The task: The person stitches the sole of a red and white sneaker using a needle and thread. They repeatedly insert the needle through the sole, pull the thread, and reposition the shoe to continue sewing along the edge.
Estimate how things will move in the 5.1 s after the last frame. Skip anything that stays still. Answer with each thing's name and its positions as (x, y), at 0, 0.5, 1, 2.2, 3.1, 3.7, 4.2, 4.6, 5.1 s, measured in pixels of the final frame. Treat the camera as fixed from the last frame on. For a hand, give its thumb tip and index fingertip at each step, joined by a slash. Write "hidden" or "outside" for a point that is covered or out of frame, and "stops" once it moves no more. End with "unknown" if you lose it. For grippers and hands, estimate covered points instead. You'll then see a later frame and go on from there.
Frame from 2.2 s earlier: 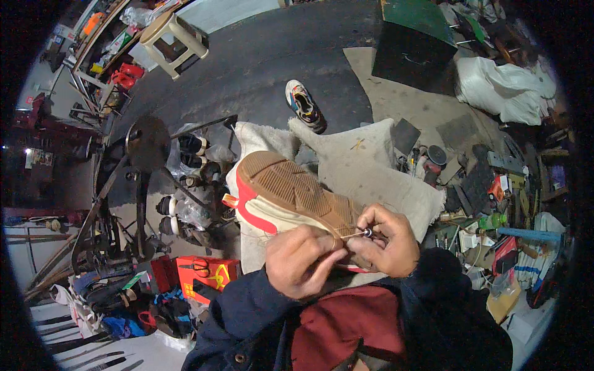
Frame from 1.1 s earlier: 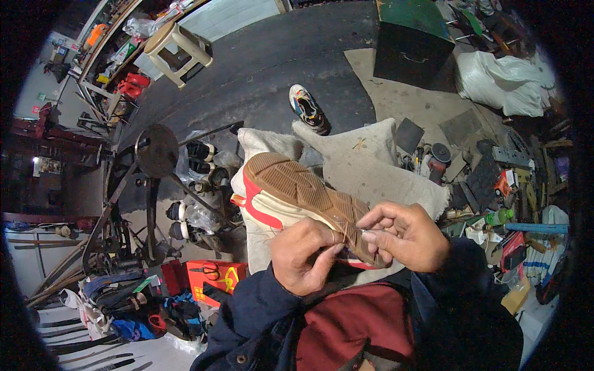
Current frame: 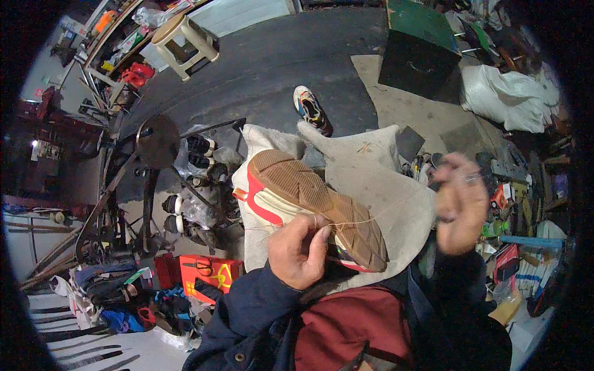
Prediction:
red and white sneaker: (308, 204) (304, 205) (303, 204) (301, 203) (313, 196) (303, 197) (293, 202) (291, 201) (298, 201)
metal stitching awl: (470, 179) (398, 223) (363, 228) (366, 241) (398, 212) (378, 225) (426, 181) (366, 251) (368, 236)
tan sewing thread: (360, 222) (352, 230) (320, 256) (238, 239) hidden hidden (380, 190) (345, 210) (345, 210)
left hand: (323, 228)/(322, 229) (320, 241)/(322, 239) (300, 238)/(307, 235) (173, 212)/(177, 213) (320, 253)/(327, 213) (335, 237)/(337, 212) (313, 242)/(316, 216) (312, 241)/(314, 222) (324, 250)/(326, 224)
right hand: (460, 175)/(451, 158) (382, 224)/(384, 227) (341, 256)/(364, 239) (336, 253)/(362, 246) (369, 225)/(388, 224) (347, 229)/(366, 232) (421, 196)/(421, 176) (366, 261)/(355, 235) (381, 247)/(367, 237)

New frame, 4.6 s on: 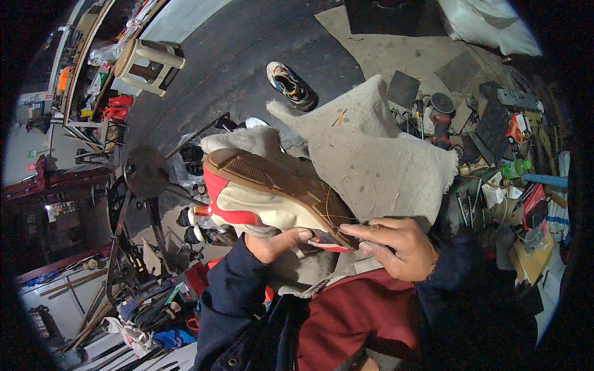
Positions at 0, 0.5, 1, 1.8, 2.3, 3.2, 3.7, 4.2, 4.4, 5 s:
red and white sneaker: (274, 199) (280, 198) (281, 198) (281, 194) (318, 208) (320, 206) (318, 205) (327, 202) (326, 202) (323, 196)
metal stitching awl: (364, 239) (363, 222) (351, 222) (357, 212) (384, 210) (389, 211) (386, 211) (384, 207) (386, 208) (388, 212)
tan sewing thread: (329, 209) (329, 209) (329, 209) (294, 213) (272, 216) (265, 208) (270, 216) hidden hidden hidden
left hand: (306, 236)/(305, 214) (319, 244)/(316, 215) (321, 232)/(323, 220) (315, 231)/(319, 218) (272, 215)/(296, 206) (245, 209)/(242, 205) (259, 207)/(263, 206) (321, 222)/(333, 193) (327, 226)/(339, 203) (339, 217)/(351, 199)
right hand: (367, 249)/(346, 225) (380, 232)/(362, 222) (357, 227)/(334, 220) (346, 222)/(341, 214) (380, 220)/(374, 217) (385, 223)/(378, 219) (380, 225)/(372, 220) (377, 221)/(373, 216) (380, 219)/(378, 217) (378, 215)/(372, 209)

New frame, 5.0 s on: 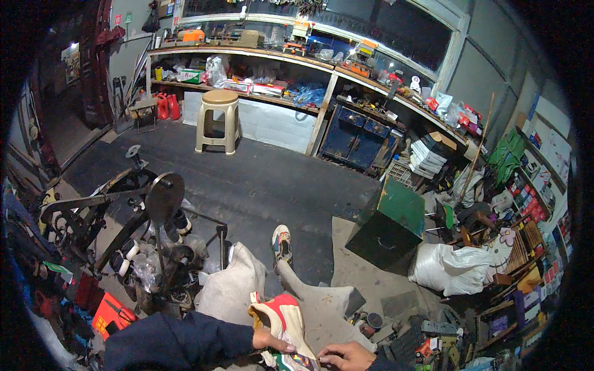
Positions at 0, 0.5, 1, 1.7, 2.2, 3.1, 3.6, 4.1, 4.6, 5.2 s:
red and white sneaker: (286, 332) (288, 331) (284, 330) (280, 316) (284, 317) (280, 315) (290, 308) (296, 325) stops
metal stitching awl: (327, 358) (327, 356) (352, 351) hidden hidden hidden hidden (325, 364) (335, 364) (326, 357)
tan sewing thread: hidden hidden hidden hidden hidden hidden hidden (303, 359) (301, 349) (319, 347)
left hand: (292, 349)/(300, 344) (289, 348)/(294, 341) (283, 343)/(285, 342) (286, 330)/(289, 327) (246, 308)/(248, 313) (285, 353)/(291, 336) (307, 364)/(311, 335) outside/(303, 331) stops
right hand: (320, 358)/(315, 354) (315, 363)/(318, 358) (341, 357)/(354, 354) (345, 349)/(344, 353) (304, 350)/(316, 351) (298, 351)/(309, 345) (299, 350)/(297, 345) (318, 366)/(320, 364) (325, 368)/(325, 365) (328, 359)/(309, 352)

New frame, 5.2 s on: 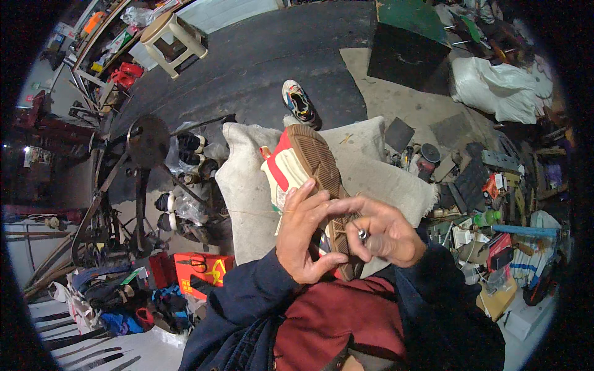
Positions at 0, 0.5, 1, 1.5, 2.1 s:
metal stitching awl: (362, 235) (367, 250) (362, 250) (370, 226) (371, 233)
tan sewing thread: (351, 221) (352, 242) (351, 238) (343, 224) (340, 234)
left hand: (347, 259)/(333, 204) (342, 247)/(340, 214) (343, 256)/(344, 231) (323, 235)/(324, 232) (319, 222)/(318, 222)
right hand: (362, 241)/(340, 230) (370, 260)/(372, 271) (364, 255)/(362, 217) (366, 232)/(365, 210) (365, 238)/(368, 235)

